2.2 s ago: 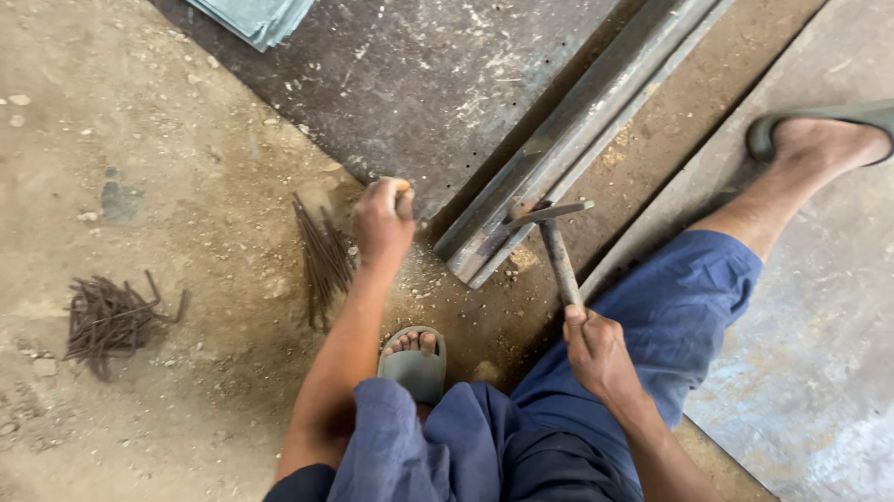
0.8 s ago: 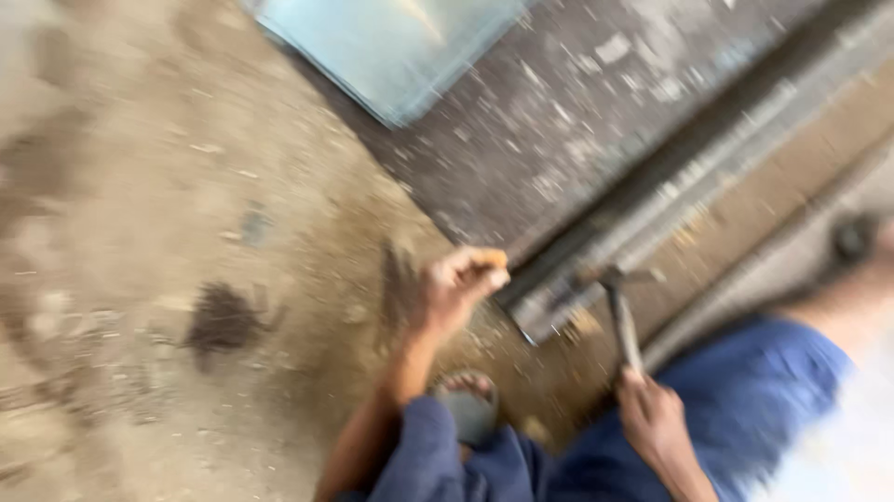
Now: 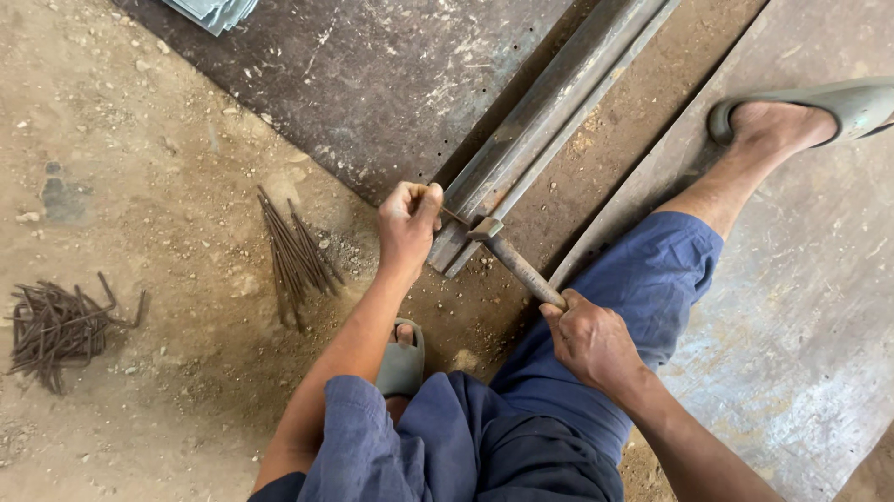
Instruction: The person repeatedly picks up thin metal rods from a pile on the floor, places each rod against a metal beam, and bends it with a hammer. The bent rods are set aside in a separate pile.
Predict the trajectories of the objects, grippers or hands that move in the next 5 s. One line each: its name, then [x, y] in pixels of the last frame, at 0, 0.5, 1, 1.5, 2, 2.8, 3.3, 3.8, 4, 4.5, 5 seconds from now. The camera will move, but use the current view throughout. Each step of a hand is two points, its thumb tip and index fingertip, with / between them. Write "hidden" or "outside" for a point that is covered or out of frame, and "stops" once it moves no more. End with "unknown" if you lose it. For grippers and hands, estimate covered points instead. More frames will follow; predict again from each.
hammer with wooden handle: [517, 264] [523, 257] [525, 251] [586, 291] [520, 255] [525, 254] [522, 240] [526, 236] [528, 238] [532, 238] [541, 254]
thin rusty metal rod: [455, 216] [464, 218] [468, 223] [470, 224] [460, 215] [467, 221] [391, 200] [46, 321] hidden hidden hidden
left hand: [439, 189]/[435, 202] [449, 194]/[451, 199] [450, 192]/[445, 205] [453, 193]/[446, 209] [455, 195]/[442, 207] [458, 197]/[444, 208] [362, 181]/[366, 205] [2, 319]/[43, 321] [32, 309]/[27, 324] [253, 217]/[250, 221] [439, 190]/[438, 195]
right hand: [547, 310]/[565, 326] [547, 303]/[570, 329] [557, 309]/[569, 322] [567, 314]/[571, 320] [556, 308]/[571, 320] [554, 304]/[568, 314] [541, 292]/[553, 313] [535, 281]/[543, 308] [533, 286]/[540, 310] [541, 283]/[548, 311] [558, 302]/[563, 329]

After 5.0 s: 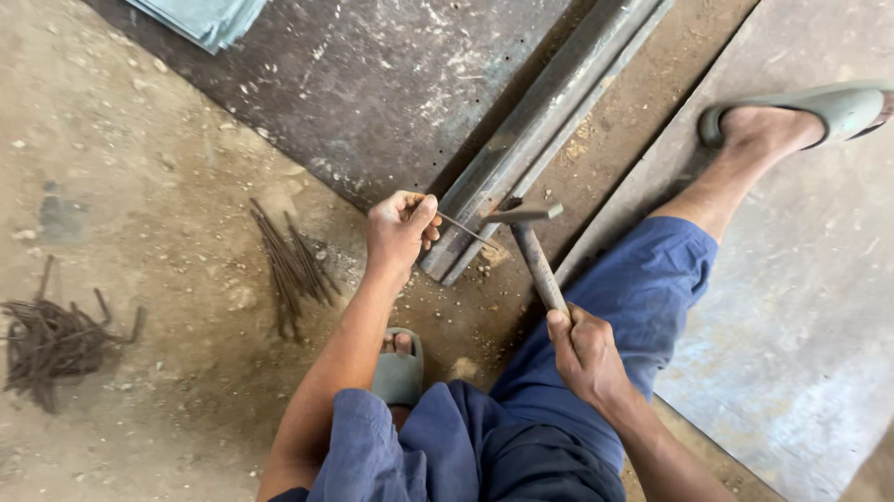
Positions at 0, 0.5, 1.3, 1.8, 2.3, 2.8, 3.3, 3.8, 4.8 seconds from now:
hammer with wooden handle: [536, 261] [532, 273] [562, 266] [521, 259] [565, 278] [528, 245] stops
thin rusty metal rod: [462, 227] [460, 225] [470, 230] [461, 222] [467, 227] [418, 210] [310, 215] hidden hidden
left hand: [434, 199]/[434, 205] [444, 201]/[435, 211] [449, 195]/[436, 208] [452, 195]/[439, 209] [455, 199]/[440, 211] [386, 192]/[386, 212] [268, 208]/[276, 229] [40, 328]/[27, 339] [384, 191]/[385, 191]
right hand: [555, 309]/[560, 335] [552, 321]/[572, 336] [575, 307]/[578, 314] [557, 313]/[577, 326] [577, 301]/[575, 304] [549, 292]/[560, 323] [541, 299]/[547, 318] [539, 288]/[536, 319] [545, 298]/[547, 326]

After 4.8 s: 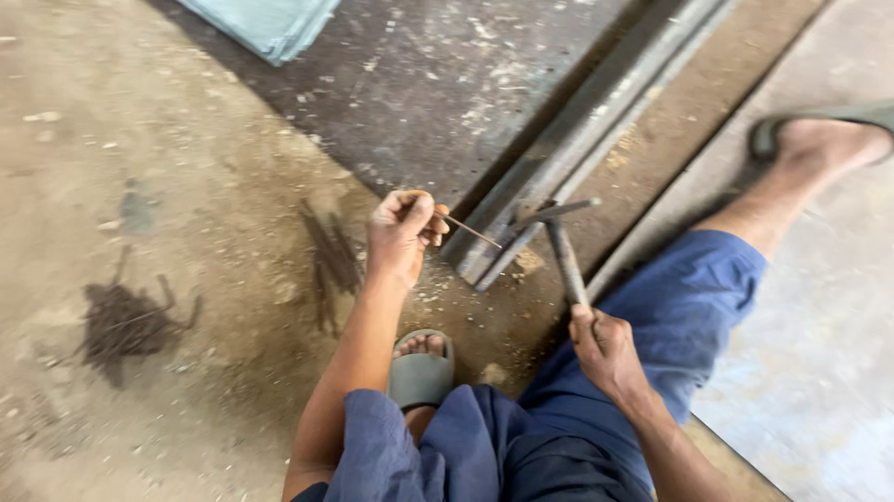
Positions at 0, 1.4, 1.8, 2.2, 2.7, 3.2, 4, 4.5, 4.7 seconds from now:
hammer with wooden handle: [564, 257] [558, 281] [564, 268] [586, 290] [559, 265] [565, 256] [568, 251] [566, 242] [564, 241]
thin rusty metal rod: [465, 227] [496, 239] [501, 241] [502, 240] [498, 237] [432, 220] hidden hidden hidden
left hand: [425, 198]/[425, 198] [484, 212]/[470, 227] [486, 212]/[474, 223] [491, 214]/[477, 224] [489, 215]/[478, 225] [398, 204]/[397, 220] [231, 293]/[226, 295] [297, 262]/[284, 255] [336, 229]/[289, 201]
right hand: [580, 309]/[580, 338] [592, 335]/[607, 348] [598, 323]/[606, 332] [598, 323]/[604, 332] [594, 312]/[611, 335] [580, 301]/[593, 326] [576, 296]/[578, 326] [569, 296]/[571, 296] [573, 285]/[576, 297]

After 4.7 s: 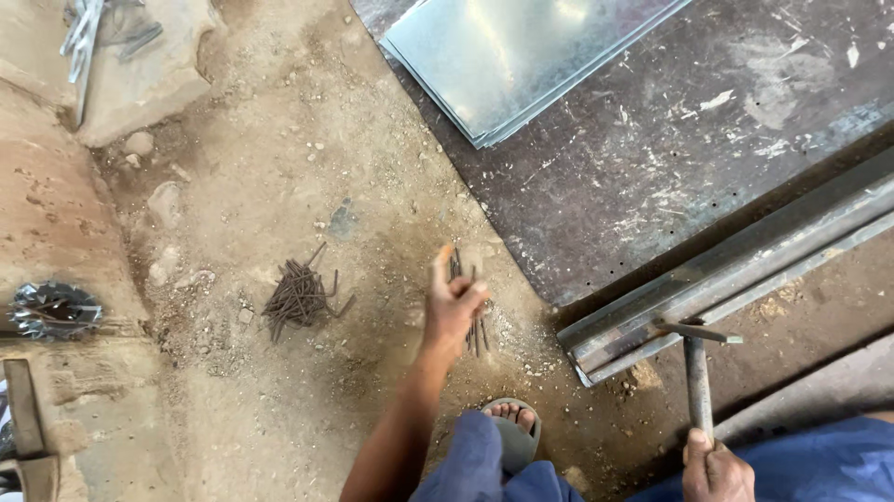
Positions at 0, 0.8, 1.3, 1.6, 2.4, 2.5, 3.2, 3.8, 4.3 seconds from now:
hammer with wooden handle: [697, 381] [690, 420] [725, 461] [713, 442] [679, 403] [721, 453] [721, 394] [700, 390] [707, 394]
thin rusty metal rod: hidden [626, 355] [629, 355] [628, 354] [623, 345] [633, 354] [601, 331] [367, 289] hidden
left hand: [480, 289]/[452, 254] [612, 317]/[604, 322] [610, 316]/[600, 322] [612, 317]/[598, 325] [623, 319]/[607, 320] [623, 317]/[609, 320] [585, 306]/[576, 316] [354, 281]/[348, 287] [425, 300]/[422, 304]
right hand: [697, 432]/[698, 447] [712, 488]/outside [723, 488]/[723, 496] [720, 487]/[731, 490] [708, 479]/outside [723, 484]/[732, 494] [732, 455]/[731, 487] [706, 441]/[701, 456] [709, 447]/[704, 473]

